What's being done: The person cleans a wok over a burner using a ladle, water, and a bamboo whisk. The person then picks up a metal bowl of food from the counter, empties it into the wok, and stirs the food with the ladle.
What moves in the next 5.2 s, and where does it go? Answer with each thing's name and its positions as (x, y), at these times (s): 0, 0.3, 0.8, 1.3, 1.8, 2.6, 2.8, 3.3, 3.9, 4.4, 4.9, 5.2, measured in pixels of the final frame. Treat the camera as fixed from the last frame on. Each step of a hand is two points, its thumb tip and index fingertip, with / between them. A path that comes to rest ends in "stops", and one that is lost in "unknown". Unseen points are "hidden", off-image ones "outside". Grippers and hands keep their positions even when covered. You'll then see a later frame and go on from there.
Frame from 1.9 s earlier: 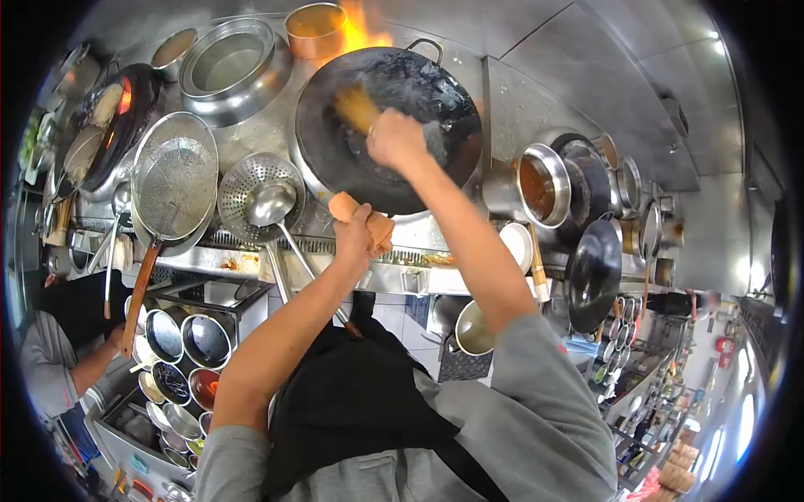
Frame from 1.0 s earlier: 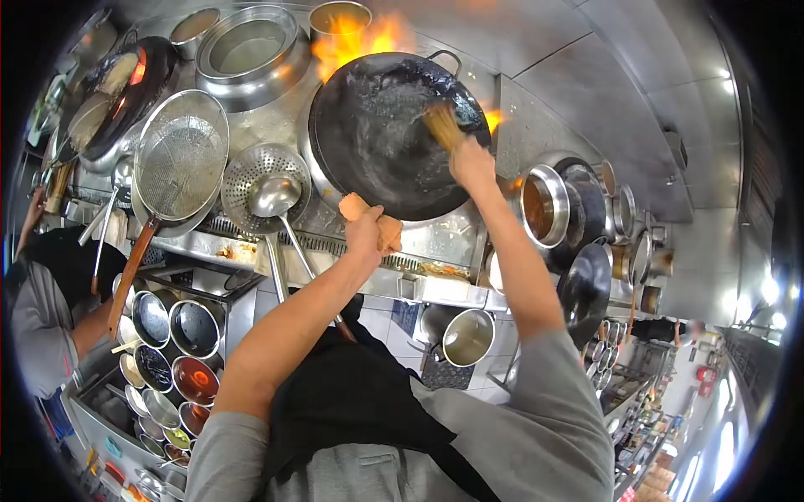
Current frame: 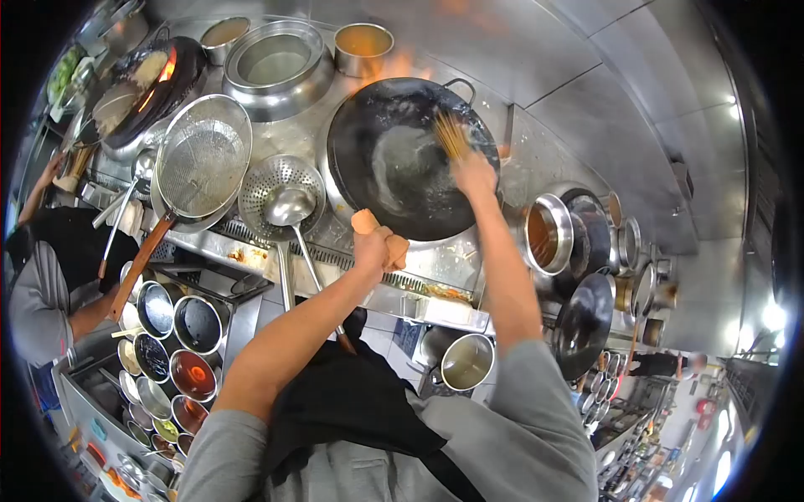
large black wok: (413, 158) (413, 158) (412, 156) (409, 156) (412, 155) (425, 163) (399, 145) (436, 99) (434, 122) (422, 159) stops
bamboo whisk: (455, 142) (434, 145) (454, 137) (456, 119) (449, 174) (397, 174) (441, 219) (457, 169) (494, 202) (477, 279) stops
long steel ladle: (306, 256) (306, 256) (306, 256) (306, 256) (306, 256) (306, 256) (306, 256) (306, 256) (306, 256) (307, 262) (336, 136) (318, 87)
orange cloth: (379, 238) (378, 237) (379, 237) (378, 243) (380, 236) (365, 233) (328, 218) (364, 129) (352, 150) (358, 226) (280, 268) (255, 292)
left hand: (391, 231)/(385, 229) (390, 232)/(385, 230) (391, 232)/(385, 231) (392, 231)/(387, 235) (393, 232)/(390, 233) (375, 220)/(372, 221) (343, 205)/(339, 206) (382, 129)/(350, 100) (364, 151)/(349, 133) (368, 219)/(361, 214) (287, 263)/(309, 261) (262, 289)/(280, 275)
right hand: (454, 170)/(458, 165) (446, 167)/(455, 150) (458, 165)/(469, 151) (453, 149)/(463, 138) (462, 186)/(463, 183) (401, 195)/(403, 186) (447, 235)/(446, 212) (442, 201)/(453, 179) (462, 232)/(482, 221) (343, 339)/(349, 328) (371, 227)/(369, 228) (322, 114)/(323, 117)

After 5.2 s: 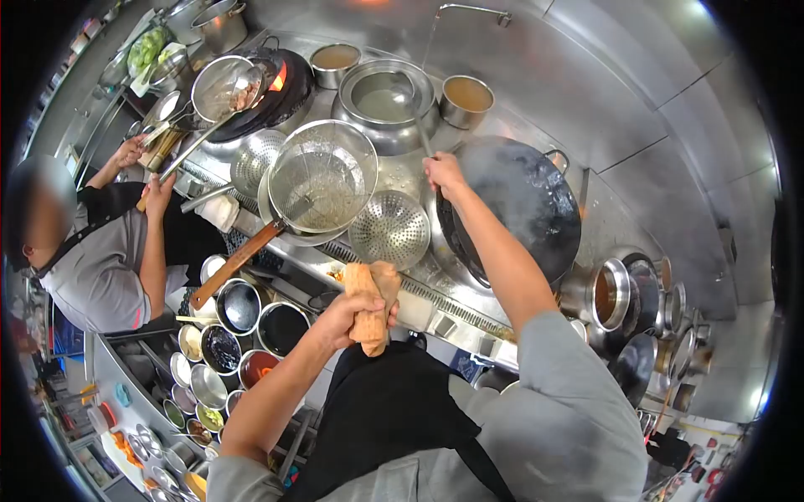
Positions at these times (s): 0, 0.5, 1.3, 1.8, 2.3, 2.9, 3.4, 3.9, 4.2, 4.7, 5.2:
bamboo whisk: (541, 320) (541, 320) (541, 320) (541, 320) (541, 320) (541, 320) (546, 321) (502, 195) (485, 224) (501, 190) (532, 193)
long steel ladle: (423, 133) (474, 94) (412, 126) (508, 221) (463, 256) (401, 292) stops
orange cloth: (371, 305) (330, 302) (374, 295) (420, 299) (470, 358) (459, 368) (473, 271) (475, 277) (476, 291) (474, 282) (480, 280)
left hand: (380, 303)/(392, 295) (332, 294)/(352, 295) (386, 294)/(396, 295) (434, 300)/(438, 296) (485, 357)/(481, 339) (475, 363)/(470, 348) (476, 281)/(468, 258) (466, 292)/(469, 272) (476, 298)/(473, 278) (471, 296)/(471, 275) (479, 291)/(475, 271)
right hand: (427, 159)/(427, 162) (478, 119)/(469, 113) (426, 158)/(423, 160) (528, 281)/(522, 278) (487, 349)/(489, 342) (479, 328)/(482, 322) (527, 336)/(534, 334) (511, 223)/(512, 215) (496, 244)/(498, 236) (510, 218)/(513, 211) (525, 216)/(526, 208)

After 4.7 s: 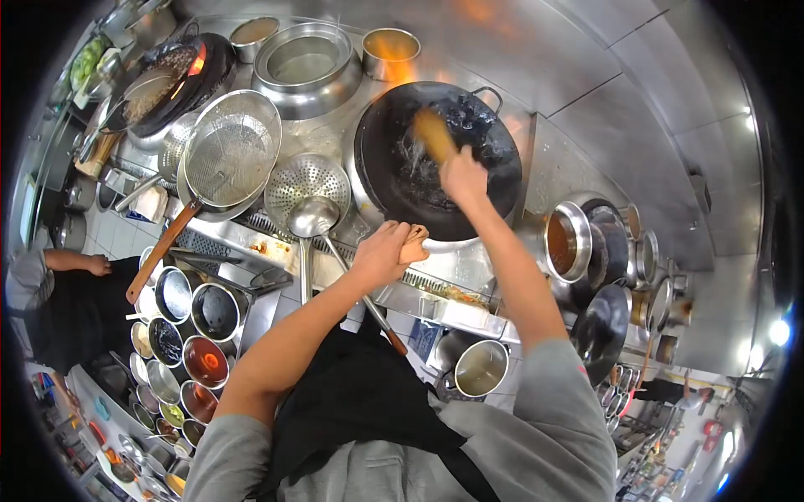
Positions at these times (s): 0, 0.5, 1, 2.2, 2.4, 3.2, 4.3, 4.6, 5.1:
large black wok: (440, 161) (452, 165) (451, 166) (450, 165) (458, 164) (441, 162) (438, 165) (440, 165) (494, 136)
bamboo whisk: (437, 138) (477, 141) (477, 146) (407, 184) (470, 125) (480, 201) (489, 238) (550, 226) (498, 213)
orange cloth: (412, 245) (418, 242) (413, 248) (416, 231) (427, 221) (409, 232) (391, 241) (392, 243) (473, 172)
left hand: (411, 261)/(407, 237) (419, 255)/(412, 232) (418, 262)/(407, 238) (437, 229)/(408, 220) (443, 221)/(404, 217) (418, 225)/(409, 223) (401, 235)/(387, 227) (401, 237)/(379, 224) (491, 184)/(456, 144)
right hand: (454, 171)/(456, 163) (472, 168)/(473, 159) (475, 180)/(482, 163) (436, 207)/(437, 174) (465, 147)/(471, 131) (495, 214)/(492, 205) (511, 266)/(505, 233) (543, 269)/(552, 240) (491, 254)/(504, 225)

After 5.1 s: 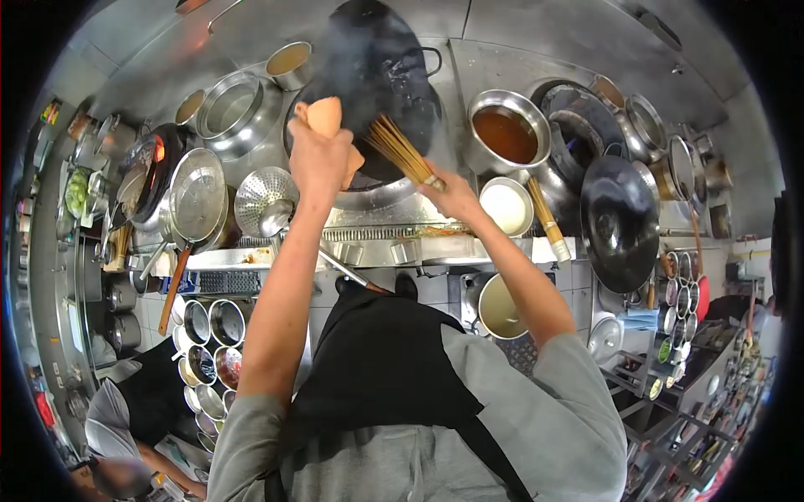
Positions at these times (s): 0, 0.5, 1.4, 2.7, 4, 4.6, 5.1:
large black wok: (371, 94) (372, 103) (379, 144) (360, 148) stops
bamboo whisk: (404, 152) (442, 161) (453, 230) stops
long steel ladle: (323, 255) (323, 255) (323, 255) (357, 223) hidden hidden hidden
orange cloth: (327, 136) (310, 171) (355, 243) outside (354, 484) (327, 467) (343, 482)
metal food bowl: outside outside outside outside (299, 498) (278, 488) outside
left hand: (342, 135)/(305, 125) (324, 173)/(300, 164) (354, 242)/(345, 233) outside (344, 481)/(343, 479) (318, 464)/(318, 464) (333, 480)/(333, 479)
right hand: (422, 190)/(429, 160) (441, 196)/(453, 174) (380, 254)/(376, 233) (374, 266)/(380, 265) (258, 414)/(257, 415) (262, 462)/(267, 458) (242, 448)/(243, 443)

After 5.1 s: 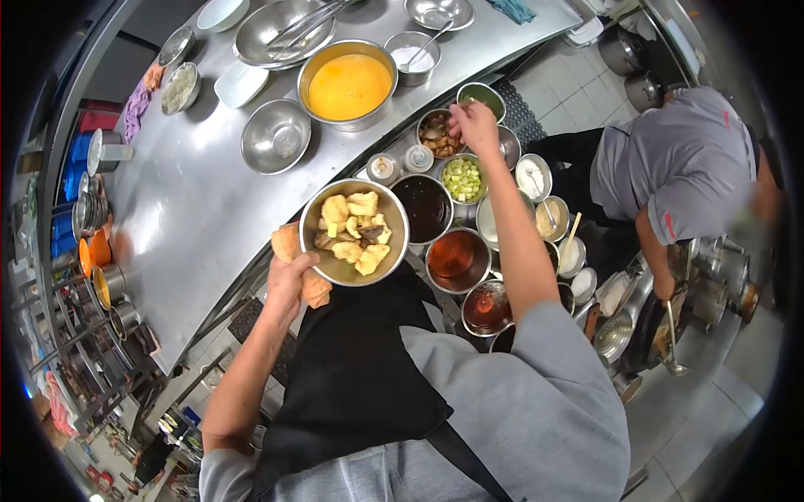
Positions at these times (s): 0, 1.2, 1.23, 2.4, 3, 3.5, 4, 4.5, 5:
long steel ladle: hidden hidden hidden (484, 413) outside outside (473, 470) (465, 468) (465, 468)
orange cloth: (300, 264) (331, 244) (333, 240) (414, 272) (497, 373) (531, 416) (528, 453) (528, 417) (387, 281)
metal food bowl: (354, 232) (363, 196) (365, 192) (474, 373) (506, 458) (524, 491) (539, 493) (525, 495) (443, 360)
left hand: (316, 259)/(310, 233) (334, 214)/(333, 202) (336, 210)/(336, 198) (431, 285)/(436, 276) (501, 384)/(502, 375) (528, 428)/(529, 419) (532, 447)/(535, 454) (527, 425)/(531, 417) (404, 291)/(402, 281)
right hand: (452, 110)/(453, 116) (511, 168)/(501, 161) (508, 167)/(499, 161) (441, 407)/(441, 406) (383, 501)/(381, 500) outside (444, 455)/(443, 453) (381, 393)/(390, 391) (417, 447)/(417, 431)

